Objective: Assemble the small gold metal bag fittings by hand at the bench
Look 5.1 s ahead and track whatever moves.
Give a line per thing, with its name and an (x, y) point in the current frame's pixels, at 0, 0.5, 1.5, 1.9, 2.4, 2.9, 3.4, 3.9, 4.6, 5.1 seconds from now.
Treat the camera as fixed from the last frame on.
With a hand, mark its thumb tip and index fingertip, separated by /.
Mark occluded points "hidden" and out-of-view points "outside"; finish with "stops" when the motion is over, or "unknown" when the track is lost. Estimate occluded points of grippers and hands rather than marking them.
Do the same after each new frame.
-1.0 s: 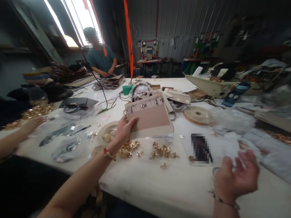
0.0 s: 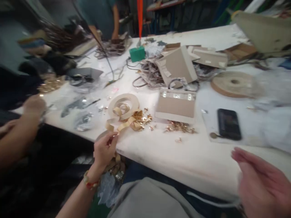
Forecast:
loose tan tape strip: (124, 126) (129, 140) (129, 140) (129, 140) (129, 140) (114, 130) (109, 137) (106, 145) (106, 148) (151, 121)
thin white tape roll: (274, 172) (274, 172) outside outside outside hidden hidden hidden hidden hidden
left hand: (115, 137)/(115, 134) (226, 217)/(225, 203) (223, 174)/(218, 178) (252, 167)/(261, 159) (232, 201)/(238, 189) (110, 137)/(111, 134) (100, 149)/(98, 146) (99, 157)/(85, 152) (92, 140)/(99, 138) (156, 111)/(159, 113)

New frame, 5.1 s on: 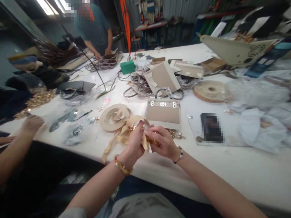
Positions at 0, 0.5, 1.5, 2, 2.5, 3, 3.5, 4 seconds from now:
loose tan tape strip: (134, 130) (153, 134) (164, 143) (164, 142) (161, 143) (172, 140) (167, 141) (166, 141)
left hand: (144, 120)/(148, 121) (156, 141)/(154, 137) (159, 137)/(163, 137) (157, 126)/(155, 124) (155, 133)/(158, 134) (162, 128)/(162, 130) (155, 102)/(152, 104) (155, 102)/(152, 100)
right hand: (147, 143)/(143, 136) (164, 130)/(166, 129) (162, 133)/(161, 129) (159, 133)/(157, 134) (159, 136)/(160, 140) (167, 124)/(170, 131) (164, 128)/(166, 130) (164, 127)/(160, 121)

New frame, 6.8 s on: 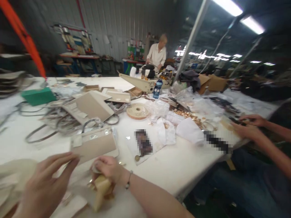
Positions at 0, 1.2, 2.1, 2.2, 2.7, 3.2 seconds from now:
loose tan tape strip: (102, 188) (103, 180) (95, 182) (98, 180) (106, 175) (107, 173)
right hand: (89, 167)/(90, 170) (93, 159)/(95, 165) (91, 164)/(93, 166) (92, 161)/(95, 164) (102, 150)/(105, 154) (101, 152)/(104, 155)

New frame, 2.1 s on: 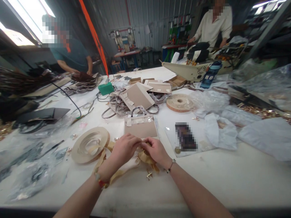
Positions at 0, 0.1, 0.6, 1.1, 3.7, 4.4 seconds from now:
beige bag panel with handle: (140, 129) (140, 129) (140, 129) (140, 129) (49, 111) (91, 125)
loose tan tape strip: (143, 157) (146, 157) (155, 155) (157, 153) (141, 163) (142, 161)
left hand: (140, 142)/(142, 142) (141, 142)/(141, 144) (145, 119)/(148, 118) (149, 118)/(154, 113) (40, 125)/(34, 124) (87, 135)/(87, 133)
right hand: (141, 143)/(141, 145) (142, 141)/(143, 144) (149, 135)/(150, 138) (148, 136)/(149, 139) (139, 143)/(142, 146) (140, 142)/(144, 144)

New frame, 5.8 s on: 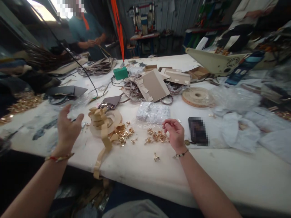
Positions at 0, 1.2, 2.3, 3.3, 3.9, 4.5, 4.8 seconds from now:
thin white tape roll: hidden hidden hidden outside outside (220, 156) (220, 156)
small gold metal fitting: (156, 157) (158, 158) (156, 154) (160, 152) (160, 152) (160, 150) (160, 149)
left hand: (82, 114)/(72, 106) (156, 158)/(157, 154) (155, 154)/(155, 152) (215, 155)/(213, 156) (202, 165)/(202, 167) (165, 156)/(166, 158) (157, 146)/(157, 142)
right hand: (165, 124)/(165, 122) (206, 141)/(206, 133) (245, 180)/(250, 173) (225, 214)/(226, 210) outside (182, 160)/(177, 149) (163, 147)/(162, 147)

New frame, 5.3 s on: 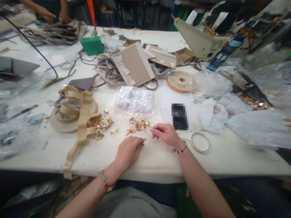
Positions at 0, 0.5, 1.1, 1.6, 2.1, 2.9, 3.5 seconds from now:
small gold metal fitting: (144, 140) (145, 136) (148, 134) (149, 134) (149, 136) (147, 131) (148, 133)
left hand: (141, 144)/(143, 142) (146, 134)/(148, 133) (145, 136)/(148, 137) (143, 143)/(147, 141) (146, 138)/(149, 135) (140, 130)/(141, 128) (140, 132)/(141, 122)
right hand: (151, 131)/(149, 132) (149, 135)/(146, 137) (147, 133)/(149, 139) (150, 129)/(151, 126) (148, 141)/(150, 131) (148, 136)/(154, 127) (147, 138)/(152, 132)

